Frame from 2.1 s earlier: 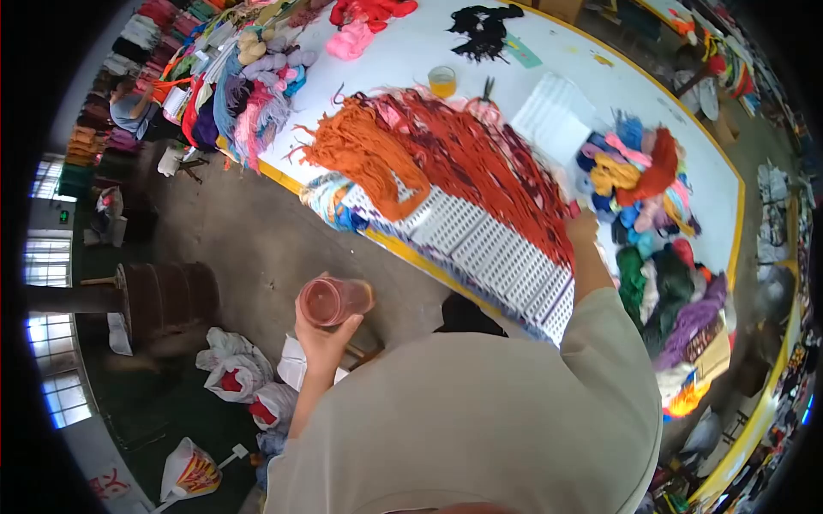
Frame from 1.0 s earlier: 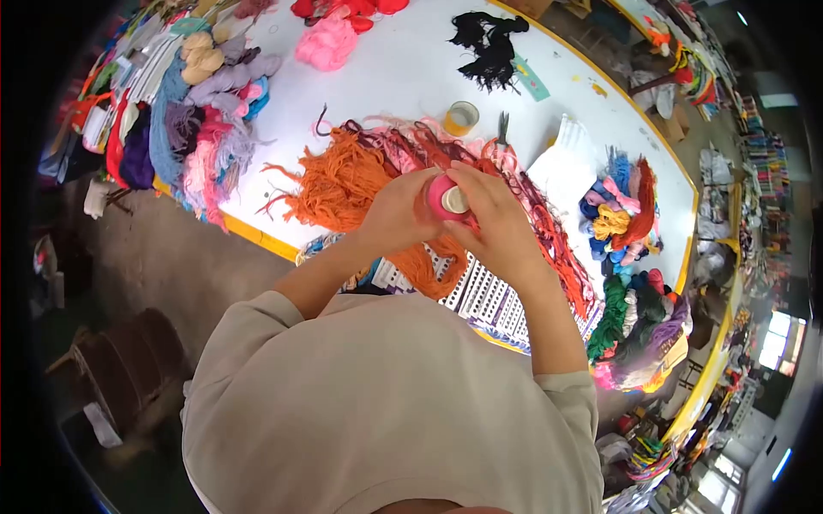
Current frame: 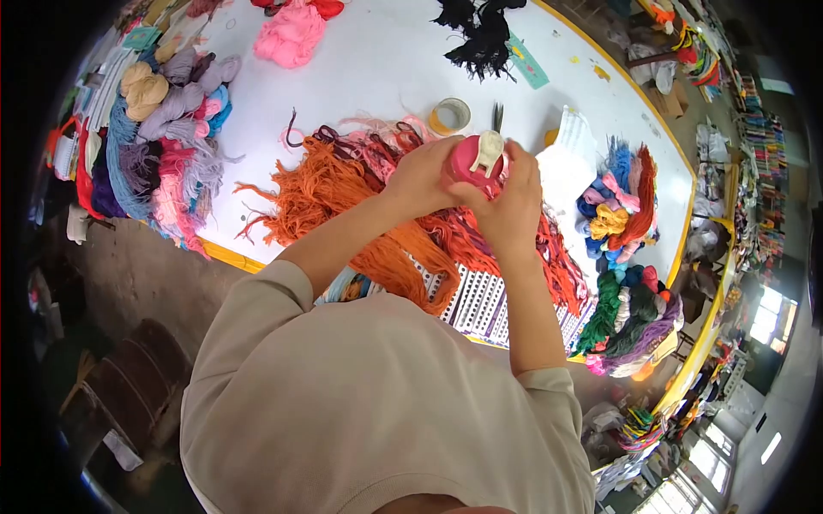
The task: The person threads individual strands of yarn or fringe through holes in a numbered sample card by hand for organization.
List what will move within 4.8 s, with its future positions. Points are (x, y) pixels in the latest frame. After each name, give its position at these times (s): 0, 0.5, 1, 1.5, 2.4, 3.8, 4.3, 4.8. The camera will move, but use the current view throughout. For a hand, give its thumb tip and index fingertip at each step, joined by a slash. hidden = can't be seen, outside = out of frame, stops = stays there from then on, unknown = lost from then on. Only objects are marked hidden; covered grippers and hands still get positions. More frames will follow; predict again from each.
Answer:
translucent pink drinking bottle: (465, 167) (464, 98) (470, 102) (463, 110) stops
pink bottle lid with cream latch: (478, 159) (476, 86) (481, 90) (474, 100) stops
bundle of orange yarn: (345, 212) (345, 212) (345, 212) (345, 212) (354, 220) (375, 273) (367, 267) (353, 271)
left hand: (474, 194)/(469, 146) (485, 120)/(468, 79) (489, 118)/(473, 82) (475, 129)/(457, 92) (443, 265)/(442, 265) (454, 395)/(467, 391) (454, 384)/(467, 376) (457, 386)/(452, 375)

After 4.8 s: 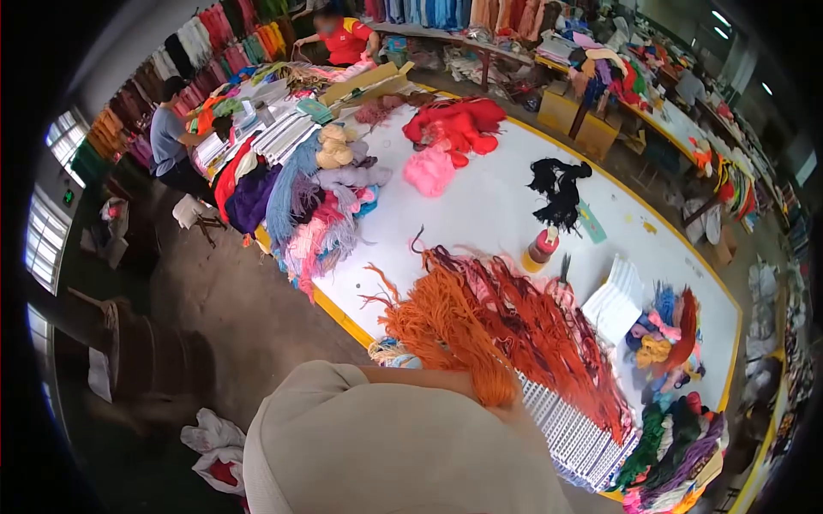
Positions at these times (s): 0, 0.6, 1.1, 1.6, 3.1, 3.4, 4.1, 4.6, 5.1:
bundle of orange yarn: (444, 332) (438, 328) (430, 326) (429, 328) (471, 343) (482, 344) (480, 343) (479, 343) (488, 326)
left hand: (507, 417)/(505, 407) (505, 414)/(502, 404) (507, 416)/(499, 402) (497, 408)/(487, 396) (508, 412)/(507, 410) (528, 394)/(529, 392) (526, 401)/(534, 397) (517, 402)/(515, 399) (496, 287)/(517, 312)
right hand: (481, 407)/(496, 373) (483, 406)/(495, 367) (486, 409)/(487, 387) (475, 408)/(478, 389) (499, 402)/(518, 378) (521, 383)/(551, 353) (519, 383)/(545, 353) (511, 387)/(518, 366) (506, 388)/(518, 373)

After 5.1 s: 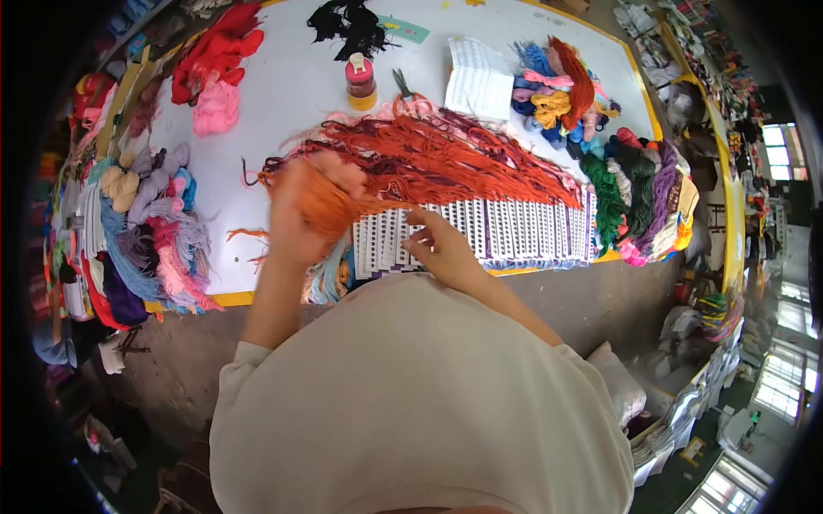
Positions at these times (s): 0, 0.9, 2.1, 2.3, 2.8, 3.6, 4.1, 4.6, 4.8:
bundle of orange yarn: (321, 206) (329, 211) (328, 210) (326, 209) (325, 218) (317, 229) (304, 238) (295, 226) (302, 218)
thin bunch of orange yarn strands: hidden hidden hidden hidden hidden hidden hidden (375, 248) (435, 217)
left hand: (291, 163)/(335, 166) (406, 232)/(416, 216) (405, 196)/(420, 191) (408, 201)/(420, 197) (398, 200)/(422, 197) (397, 221)/(412, 210) (370, 226)/(393, 208) (320, 204)/(335, 207) (229, 185)/(233, 188)
right hand: (410, 243)/(411, 217) (405, 236)/(401, 223) (422, 212)/(420, 208) (426, 206)/(422, 205) (416, 212)/(412, 211) (409, 221)/(405, 218) (398, 226)/(393, 224) (418, 221)/(411, 226) (545, 209)/(538, 213)

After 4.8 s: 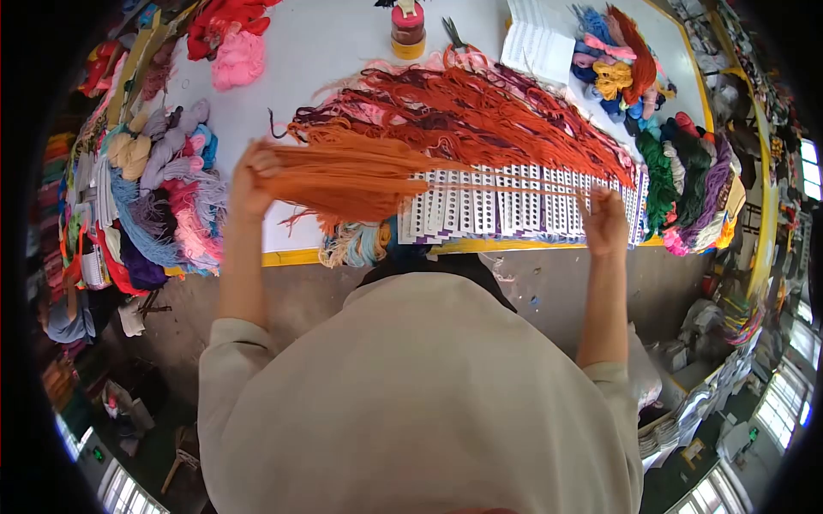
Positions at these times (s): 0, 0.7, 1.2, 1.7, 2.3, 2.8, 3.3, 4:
bundle of orange yarn: (341, 177) (390, 149) (396, 150) (399, 152) (394, 134) (394, 138) (384, 137) (405, 149)
thin bunch of orange yarn strands: (495, 184) (557, 173) (555, 174) (539, 169) (449, 155) (456, 164) (446, 149) hidden
left hand: (254, 141)/(258, 144) (489, 162)/(486, 172) (484, 164)/(482, 169) (496, 173)/(495, 177) (402, 131)/(407, 140) (418, 139)/(427, 152) (337, 87)/(347, 92) (493, 116)/(517, 123)
right hand: (615, 191)/(609, 195) (500, 163)/(499, 163) (495, 167)/(498, 165) (496, 170)/(497, 165) (488, 181)/(490, 171) (488, 180)/(490, 170) (487, 180)/(492, 173) (506, 150)/(501, 142)

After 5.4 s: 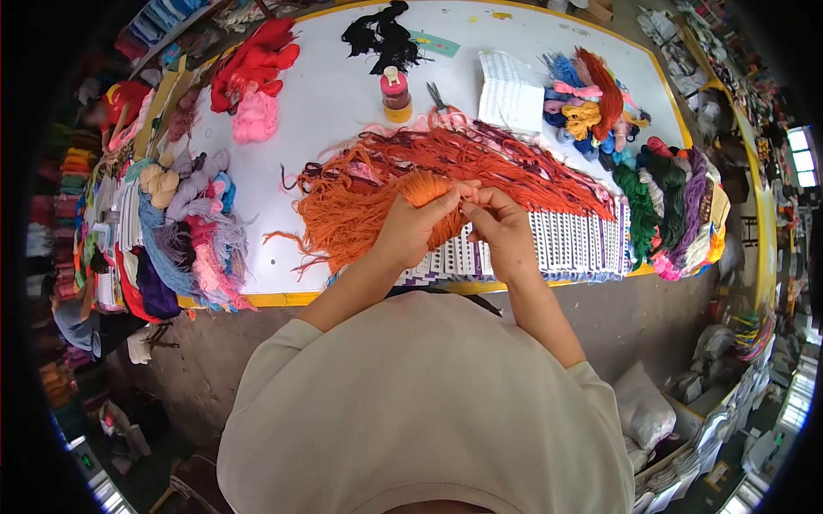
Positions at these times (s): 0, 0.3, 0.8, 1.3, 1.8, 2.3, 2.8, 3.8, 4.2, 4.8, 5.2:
bundle of orange yarn: (366, 216) (369, 215) (371, 216) (360, 217) (349, 214) (390, 197) (393, 195) (394, 180) (383, 167) (393, 205) (392, 210)
thin bunch of orange yarn strands: hidden hidden hidden (466, 207) (546, 245) (577, 239) (566, 233) (451, 203) (445, 191) hidden hidden
left hand: (455, 193)/(471, 191) (458, 195)/(465, 196) (451, 185)/(480, 188) (445, 192)/(468, 184) (251, 182)/(256, 176) (471, 209)/(471, 217) (480, 215)/(477, 222) (420, 187)/(418, 190) (413, 155)/(419, 159) (476, 170)/(496, 169) (484, 173)/(504, 173)
right hand: (467, 204)/(466, 202) (483, 201)/(479, 199) (473, 205)/(470, 196) (479, 209)/(469, 210) (657, 253)/(656, 255) (508, 208)/(506, 206) (486, 211)/(488, 210) (486, 227)/(487, 217) (477, 216)/(480, 207) (501, 187)/(497, 186) (504, 188)/(499, 188)

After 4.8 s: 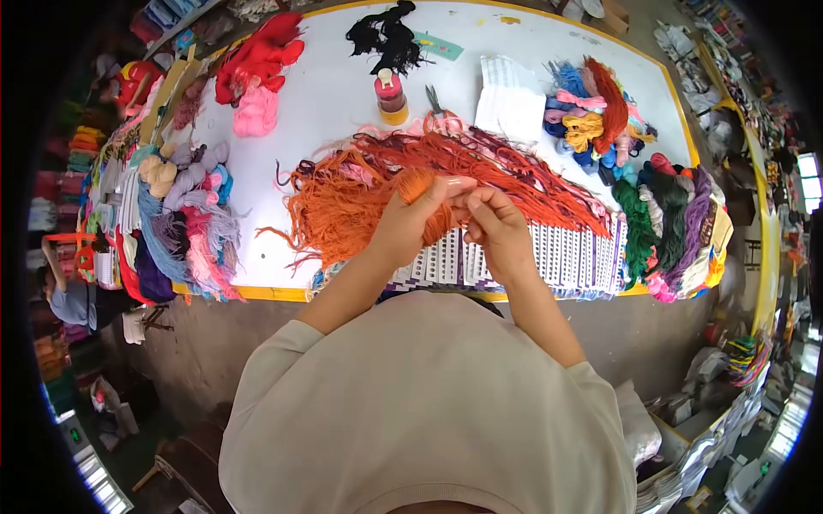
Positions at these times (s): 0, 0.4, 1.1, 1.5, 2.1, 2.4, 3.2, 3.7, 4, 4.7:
left hand: (444, 184)/(469, 182) (448, 188)/(473, 187) (450, 185)/(478, 186) (455, 189)/(479, 186) (461, 191)/(483, 190) (467, 191)/(482, 193) (465, 192)/(477, 189) (452, 177)/(478, 180) (457, 188)/(474, 185) (463, 189)/(474, 188)
right hand: (471, 201)/(467, 200) (472, 204)/(468, 203) (466, 209)/(464, 208) (471, 208)/(469, 205) (483, 207)/(479, 204) (493, 199)/(485, 198) (480, 205)/(480, 202) (492, 199)/(486, 196) (477, 207)/(477, 201) (478, 202)/(476, 199)

